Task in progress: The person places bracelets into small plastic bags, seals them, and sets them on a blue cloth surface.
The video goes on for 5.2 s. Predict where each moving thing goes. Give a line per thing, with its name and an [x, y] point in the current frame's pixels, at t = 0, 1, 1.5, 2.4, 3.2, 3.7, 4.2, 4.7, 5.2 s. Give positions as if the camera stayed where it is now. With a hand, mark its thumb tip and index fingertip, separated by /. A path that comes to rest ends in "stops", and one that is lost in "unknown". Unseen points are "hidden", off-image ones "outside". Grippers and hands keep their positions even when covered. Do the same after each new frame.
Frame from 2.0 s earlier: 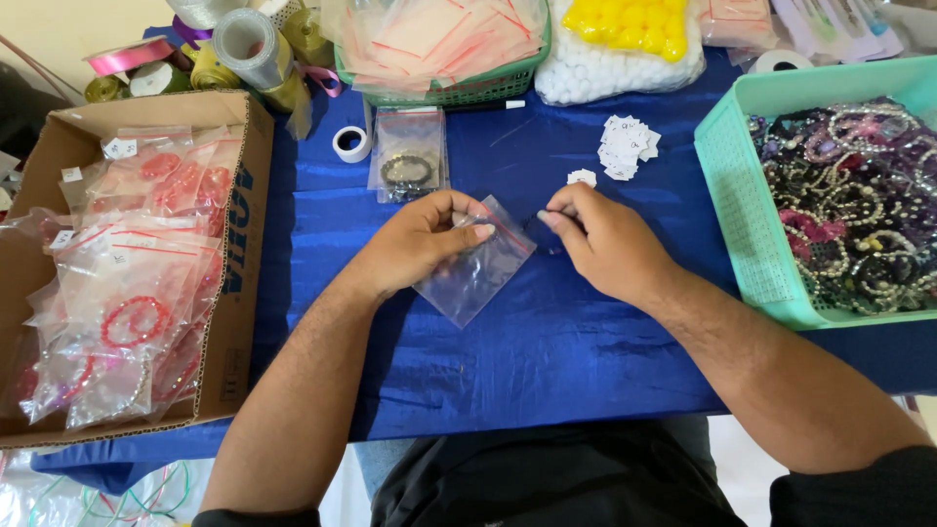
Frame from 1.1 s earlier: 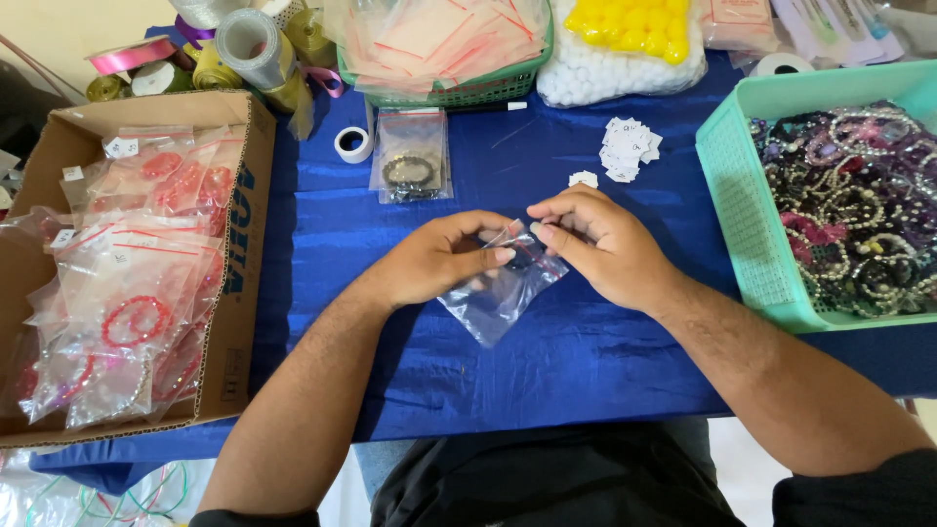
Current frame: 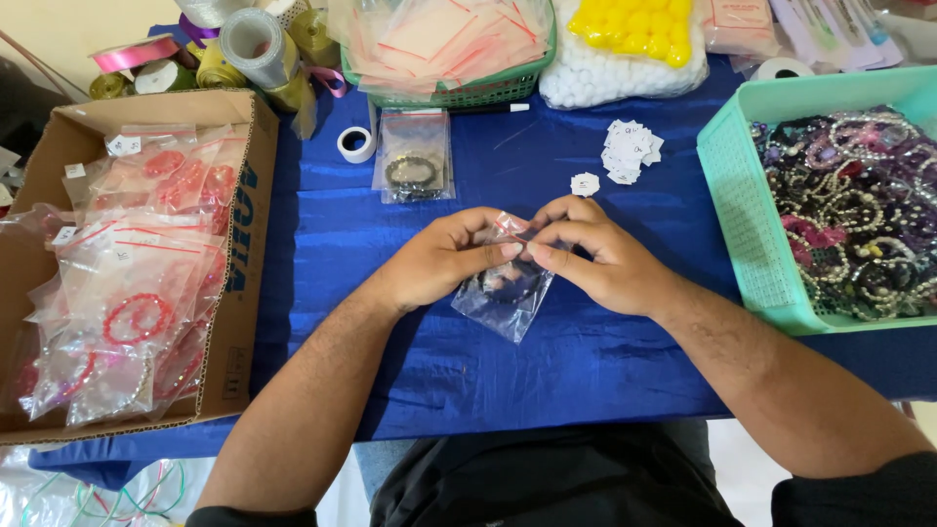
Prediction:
small clear zip bag: [507, 280] [522, 266] [523, 271] [521, 282] [528, 285] [534, 291] [525, 280] [510, 254] [521, 221]
thin dark bead bracelet: [508, 278] [525, 291] [526, 294] [524, 304] [530, 307] [536, 315] [529, 302] [509, 281] [516, 233]
left hand: [510, 249]/[528, 232] [495, 224]/[500, 227] [496, 226]/[499, 233] [507, 240]/[513, 240] [508, 240]/[516, 244] [509, 243]/[520, 250] [493, 232]/[500, 242] [479, 208]/[488, 222] [495, 234]/[484, 184]
right hand: [541, 257]/[534, 255] [551, 223]/[557, 227] [548, 224]/[555, 230] [540, 243]/[542, 242] [535, 248]/[535, 248] [531, 256]/[531, 250] [537, 242]/[540, 246] [550, 223]/[531, 223] [546, 224]/[534, 220]

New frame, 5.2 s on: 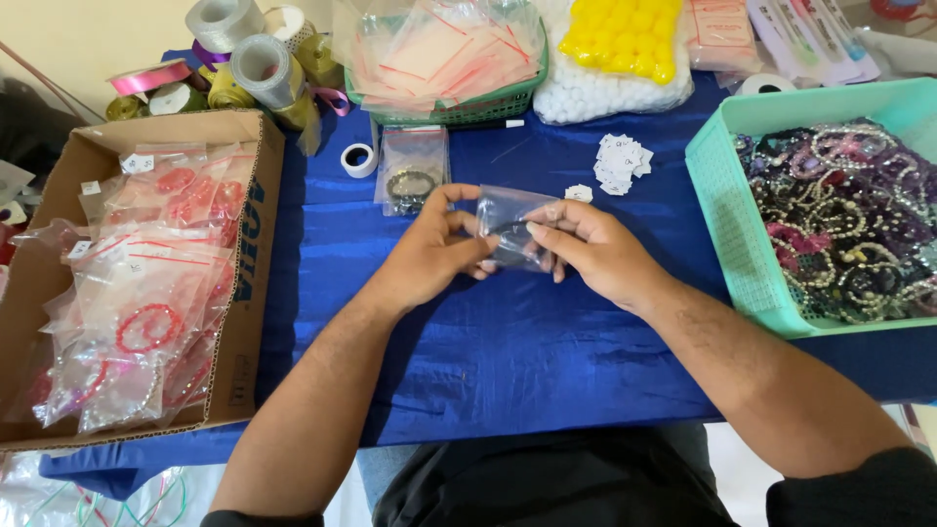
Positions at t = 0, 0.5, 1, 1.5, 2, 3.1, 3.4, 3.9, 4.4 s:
small clear zip bag: [517, 230] [421, 177] [421, 146] [411, 157] [415, 159] [411, 162] [411, 158] stops
thin dark bead bracelet: [512, 242] [421, 184] [421, 159] [414, 176] [415, 182] [406, 183] [418, 174] stops
left hand: [492, 243]/[481, 195] [406, 183]/[400, 158] [403, 167]/[404, 135] [393, 175]/[389, 157] [429, 191]/[409, 150] [439, 190]/[399, 162] [450, 213]/[414, 159] [445, 209]/[422, 161] [434, 193]/[419, 159]
right hand: [541, 232]/[530, 229] [534, 242]/[518, 229] [529, 248]/[516, 235] [525, 255]/[512, 243] [522, 259]/[510, 248] stops

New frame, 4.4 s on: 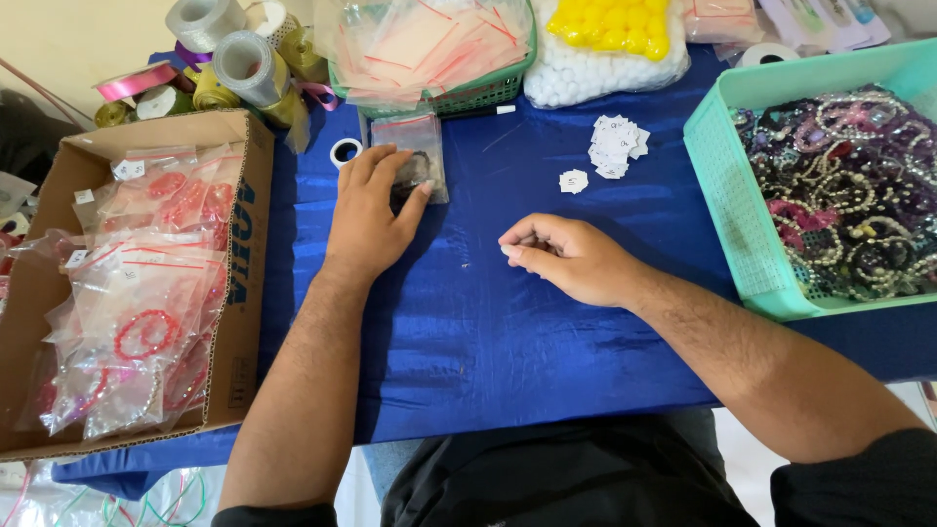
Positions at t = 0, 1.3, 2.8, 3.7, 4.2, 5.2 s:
black bracelet with white beads: hidden hidden [780, 70] [513, 240] [506, 235] [498, 256]
left hand: [424, 190]/[407, 155] [497, 271]/[480, 263] [500, 268]/[487, 252] [486, 236]/[481, 238] [495, 269]/[494, 243] [475, 235]/[474, 218]
right hand: [515, 257]/[505, 249] [766, 101]/[753, 71] [818, 39]/[820, 30] [551, 181]/[557, 224] [524, 233]/[497, 199] [520, 260]/[518, 276]

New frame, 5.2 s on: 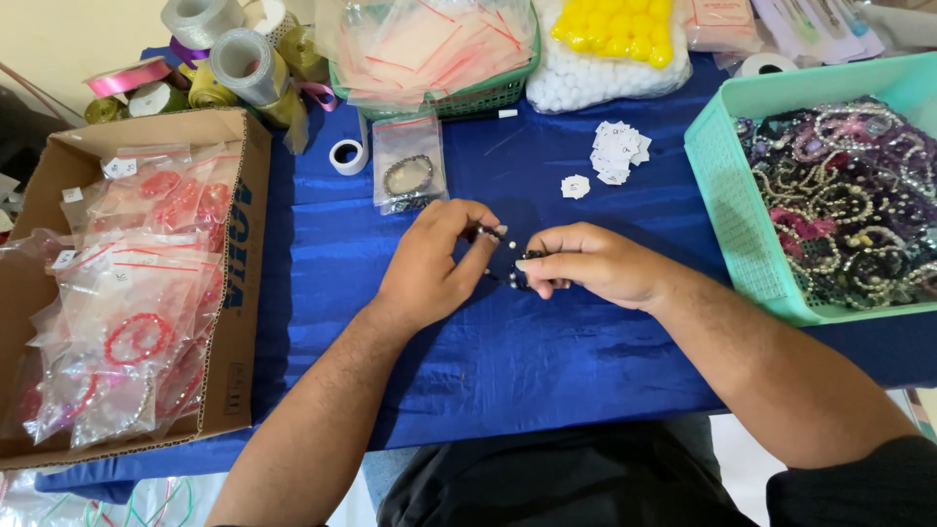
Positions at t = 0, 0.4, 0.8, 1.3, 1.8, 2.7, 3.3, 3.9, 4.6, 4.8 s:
black bracelet with white beads: [511, 261] [545, 224] [524, 227] [516, 253] [512, 250] [507, 256] [507, 256] [506, 255] [503, 263] [503, 263]
left hand: [489, 239]/[489, 222] [512, 258]/[498, 247] [501, 264]/[508, 241] [503, 260]/[502, 224] [499, 244]/[504, 249] [491, 247]/[479, 227] [495, 281]/[498, 233] [496, 284]/[501, 229] [461, 120]/[454, 105] [421, 30]/[419, 25]
right hand: [533, 264]/[530, 281] [582, 199]/[548, 198] [528, 236]/[505, 211] [520, 274]/[511, 271] [529, 252]/[509, 252] [519, 272]/[521, 236] [523, 282]/[515, 238] [525, 281]/[509, 232] [519, 266]/[516, 231] [520, 270]/[517, 236]

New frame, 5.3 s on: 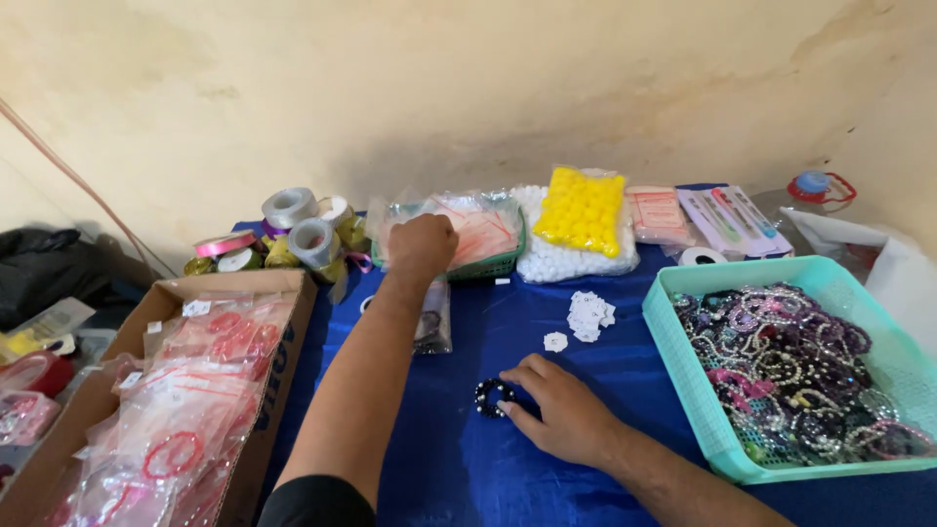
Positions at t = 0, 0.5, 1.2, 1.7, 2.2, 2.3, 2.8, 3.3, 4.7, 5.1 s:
black bracelet with white beads: [493, 397] [493, 397] [493, 397] [493, 397] [493, 397] [493, 397] hidden hidden [513, 390] [497, 393]
small clear zip bag: hidden [448, 223] [493, 365] [495, 382] [496, 379] [500, 375] [488, 410] [474, 415] [468, 404] [476, 409]
left hand: [452, 236]/[445, 237] [457, 213]/[446, 218] [471, 344]/[468, 336] [481, 371]/[479, 370] [473, 364]/[486, 388] [475, 365]/[485, 357] [503, 435]/[504, 388] [488, 392]/[495, 379] [482, 402]/[482, 378] [494, 418]/[492, 379]
right hand: [507, 410]/[504, 380] [504, 405]/[504, 373] [524, 381]/[516, 372] [522, 380]/[504, 369] [541, 355]/[536, 383] [538, 358]/[533, 382] [515, 394]/[518, 405] [517, 383]/[513, 397] [510, 395]/[515, 387] [509, 406]/[510, 386]

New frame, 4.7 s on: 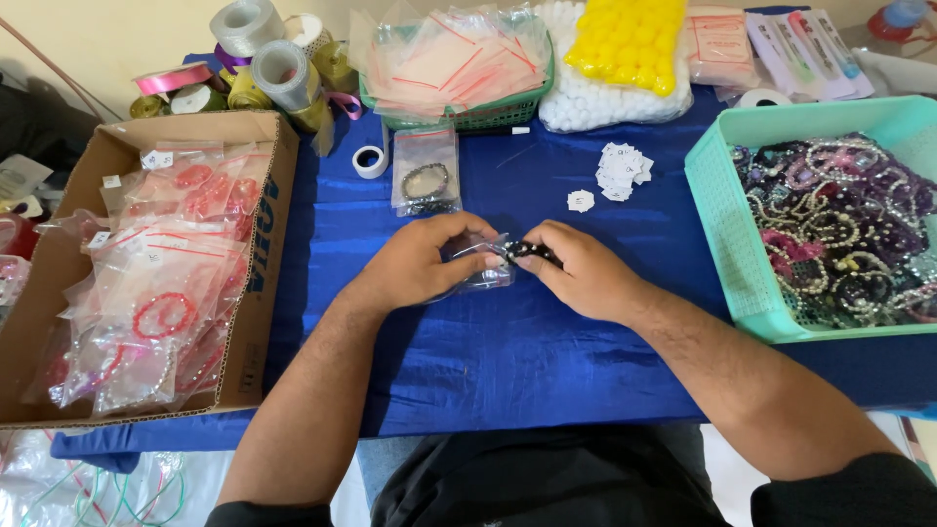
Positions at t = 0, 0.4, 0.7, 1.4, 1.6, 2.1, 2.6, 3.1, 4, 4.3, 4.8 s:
black bracelet with white beads: [527, 253] [510, 257] [503, 262] [508, 270] [509, 271] [520, 279] [522, 285] [517, 285] [521, 291] [520, 279] [514, 286]
small clear zip bag: [477, 268] [486, 273] [485, 290] [503, 270] [501, 258] [518, 257] [522, 259] [517, 262] [524, 274] [523, 266] [516, 265]
left hand: [493, 265]/[493, 241] [507, 282]/[505, 242] [507, 285]/[509, 234] [498, 253]/[489, 215] [501, 254]/[487, 211] [501, 247]/[504, 238] [493, 230]/[506, 236] [494, 230]/[506, 235] [507, 248]/[520, 247] [504, 247]/[524, 247] [496, 236]/[517, 239]
right hand: [523, 260]/[527, 252] [520, 272]/[522, 251] [527, 268]/[519, 247] [539, 255]/[542, 221] [536, 254]/[540, 236] [557, 220]/[550, 223] [552, 224]/[549, 225] [547, 232]/[547, 234] [541, 249]/[539, 250] [537, 248]/[536, 247] [536, 239]/[534, 242]

